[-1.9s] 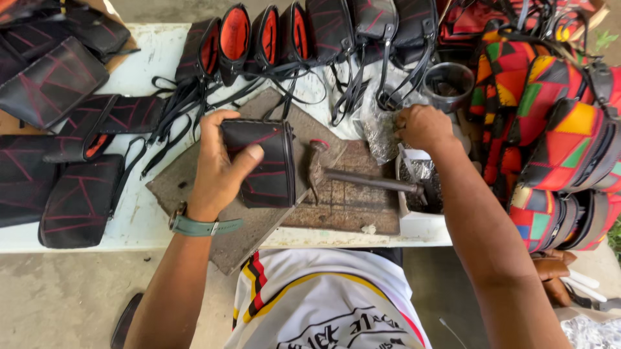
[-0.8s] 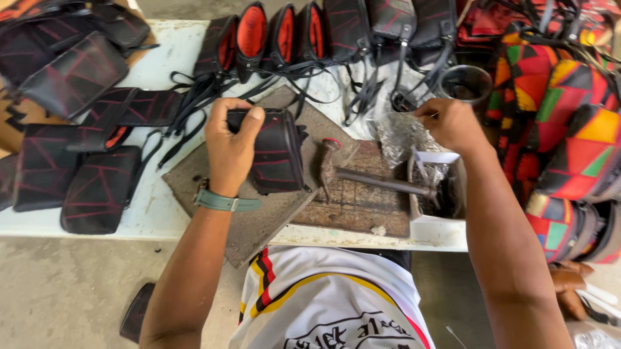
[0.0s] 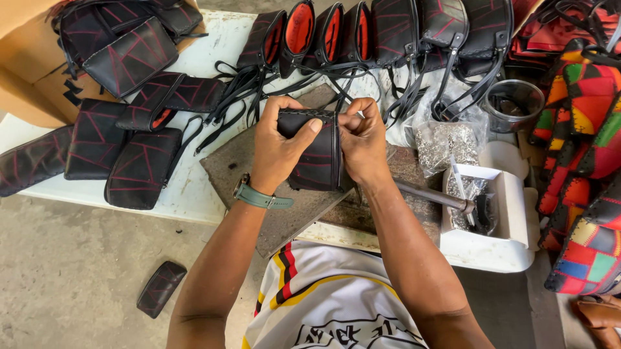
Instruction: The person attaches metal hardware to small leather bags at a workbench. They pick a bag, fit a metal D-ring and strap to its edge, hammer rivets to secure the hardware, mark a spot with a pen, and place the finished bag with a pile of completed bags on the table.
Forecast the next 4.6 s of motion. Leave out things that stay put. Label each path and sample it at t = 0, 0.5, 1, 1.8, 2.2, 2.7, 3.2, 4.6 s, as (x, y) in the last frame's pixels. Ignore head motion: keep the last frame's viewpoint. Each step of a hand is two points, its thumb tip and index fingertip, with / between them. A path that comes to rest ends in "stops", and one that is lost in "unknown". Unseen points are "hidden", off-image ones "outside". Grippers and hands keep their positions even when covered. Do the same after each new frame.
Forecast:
black leather pouch with red lines: (312, 150) (314, 153) (317, 154) (312, 159) (314, 161) (311, 164) (314, 166) (318, 168)
left hand: (317, 122)/(300, 109) (320, 126)/(302, 113) (319, 130)/(303, 115) (309, 130)/(294, 112) (309, 133)/(294, 113) (308, 140)/(294, 120) (308, 142)/(299, 127) (313, 146)/(306, 132)
right hand: (334, 124)/(351, 113) (342, 133)/(354, 104) (344, 134)/(341, 110) (456, 140)/(458, 135) (426, 128)/(433, 112) (327, 142)/(341, 140) (338, 147)/(347, 133) (341, 156)/(353, 130)

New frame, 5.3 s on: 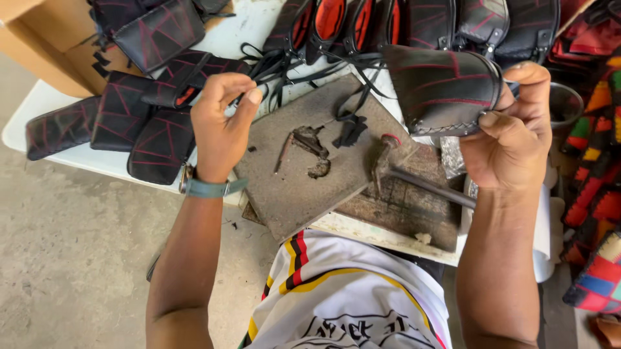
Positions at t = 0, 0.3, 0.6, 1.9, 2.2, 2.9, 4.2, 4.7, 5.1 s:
black leather pouch with red lines: (444, 92) (445, 88) (425, 93) (359, 108) (359, 108) (359, 108) (330, 128) (304, 117) (304, 117)
black wrist strap with metal D-ring: hidden hidden hidden (382, 143) (366, 151) (324, 168) (302, 172) (276, 176) (291, 173)
left hand: (257, 89)/(246, 78) (280, 77)/(276, 74) (296, 81)/(297, 75) (374, 126)/(380, 110) (352, 130)/(362, 119) (309, 133)/(318, 122) (306, 139)/(312, 133) (265, 130)/(270, 123) (288, 136)/(297, 127)
right hand: (484, 123)/(509, 84) (478, 112)/(504, 82) (453, 126)/(475, 87) (375, 157)/(378, 149) (376, 175)/(372, 174) (518, 150)/(527, 144) (345, 122)/(348, 100) (362, 137)/(355, 129) (361, 137)/(353, 130)

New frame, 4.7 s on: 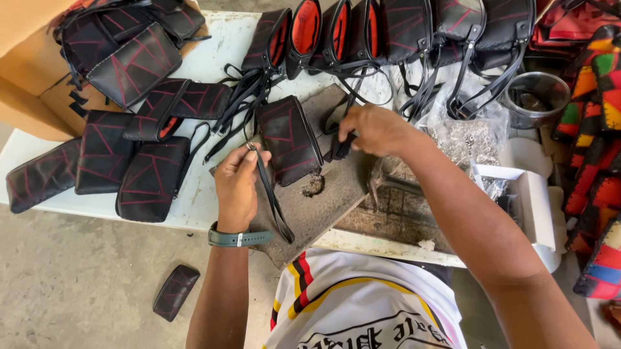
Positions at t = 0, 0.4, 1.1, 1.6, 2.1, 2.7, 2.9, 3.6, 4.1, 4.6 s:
black wrist strap with metal D-ring: (271, 197) (285, 195) (317, 205) (332, 195) (354, 204) (360, 207) (361, 217) (383, 218) (335, 216) (348, 238)
small black leather tab: (340, 147) (337, 146) (369, 149) (373, 173) (370, 156) (383, 189) (382, 198) (394, 214) (392, 228) (390, 241)
left hand: (254, 152)/(258, 144) (277, 158)/(285, 148) (325, 175)/(332, 159) (327, 167)/(333, 149) (346, 178)/(355, 164) (359, 190)/(368, 175) (363, 198)/(371, 183) (375, 230)/(379, 211) (359, 199)/(364, 185) (351, 254)/(348, 238)
right hand: (353, 147)/(345, 138) (352, 146)/(343, 140) (374, 157)/(373, 136) (383, 180)/(379, 165) (372, 169)/(378, 157) (381, 199)/(385, 187) (388, 212)/(393, 201) (391, 226)/(403, 222) (370, 201)/(374, 192) (367, 253)/(380, 250)

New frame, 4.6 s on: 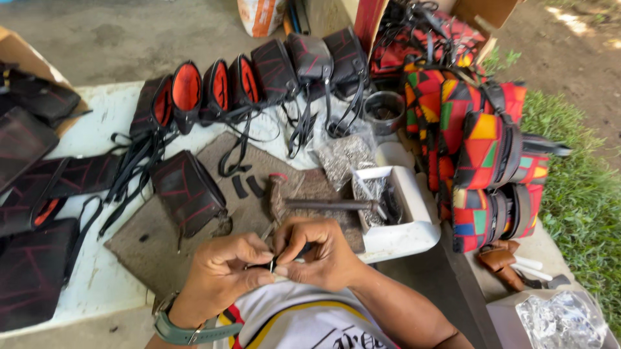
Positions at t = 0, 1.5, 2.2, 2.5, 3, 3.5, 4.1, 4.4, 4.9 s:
black wrist strap with metal D-ring: (262, 266) (300, 255) (293, 266) (284, 269) (283, 257) (279, 255) (277, 242) (290, 246) (289, 276)
small black leather tab: (296, 254) (322, 243) (325, 251) (322, 256) (318, 244) (318, 240) (324, 229) (333, 231) (317, 243)
left hand: (268, 279)/(263, 265) (298, 264)/(296, 248) (299, 280)/(298, 263) (294, 284)/(288, 267) (293, 265)/(292, 250) (289, 258)/(290, 249) (299, 240)/(295, 226) (313, 255)/(304, 234) (317, 256)/(309, 240)
right hand: (279, 272)/(289, 265) (317, 254)/(316, 230) (310, 274)/(315, 259) (304, 273)/(312, 264) (308, 256)/(309, 245) (297, 245)/(305, 242) (304, 234)/(310, 229) (325, 245)/(331, 228) (317, 245)/(328, 243)

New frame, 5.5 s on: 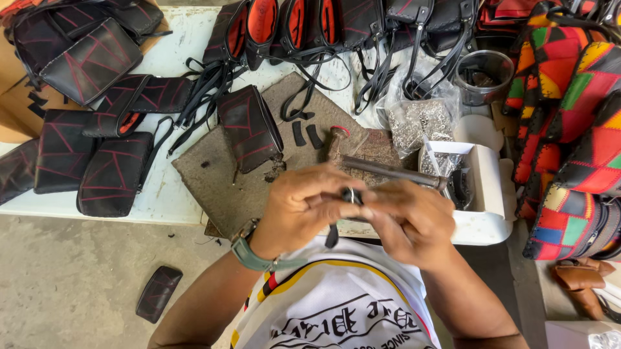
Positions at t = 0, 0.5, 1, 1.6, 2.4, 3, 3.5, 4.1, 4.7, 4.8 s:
black wrist strap with metal D-ring: (335, 225) (340, 187) (323, 232) (345, 214) (338, 206) (333, 197) (333, 226) (333, 254) (331, 232) (331, 228)
small black leather tab: (359, 197) (372, 187) (351, 197) (356, 213) (349, 208) (355, 197) (358, 224) hidden hidden hidden
left hand: (355, 207)/(360, 189) (348, 196)/(348, 176) (346, 208)/(347, 188) (346, 225)/(347, 207) (342, 217)/(345, 199) (330, 193)/(337, 208) (325, 217)/(327, 232) (321, 226)/(320, 247) (329, 253)/(338, 266) (338, 260)/(336, 274)
right hand: (363, 209)/(372, 200) (361, 194)/(372, 178) (356, 198)/(362, 193) (359, 218)/(366, 208) (358, 213)/(360, 209) (346, 204)/(349, 190) (339, 233)/(338, 215) (333, 244)/(336, 236) (346, 260)/(361, 260) (354, 260)/(369, 260)

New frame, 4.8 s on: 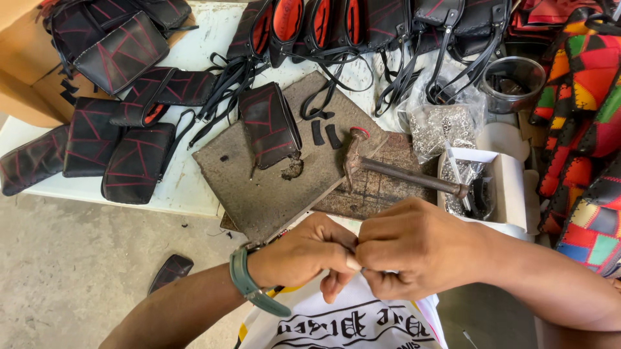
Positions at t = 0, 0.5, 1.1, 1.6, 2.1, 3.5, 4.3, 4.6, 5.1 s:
black leather pouch with red lines: (269, 125) (269, 125) (269, 125) (269, 125) (269, 125) (253, 115) (326, 129) (333, 131) (324, 140)
black wrist strap with metal D-ring: (347, 229) (346, 210) (336, 205) (334, 213) (335, 204) (362, 228) (344, 217) (351, 215) (351, 217)
small black leather tab: hidden (375, 205) (364, 197) (358, 213) (361, 199) (363, 189) (327, 170) (337, 165) (340, 171)
left hand: (351, 261)/(349, 275) (340, 217)/(341, 223) (357, 209)/(356, 193) (355, 225)/(350, 208) (354, 215)/(345, 190) (286, 161)/(278, 158) (308, 158)/(304, 169) (319, 163)/(322, 167) (329, 174)/(330, 177)
right hand: (369, 263)/(385, 264) (350, 221)/(361, 196) (367, 206)/(364, 188) (372, 214)/(359, 201) (371, 215)/(374, 188) (366, 196)/(368, 185) (332, 176)/(336, 170) (343, 171)/(360, 172) (346, 174)/(359, 176)

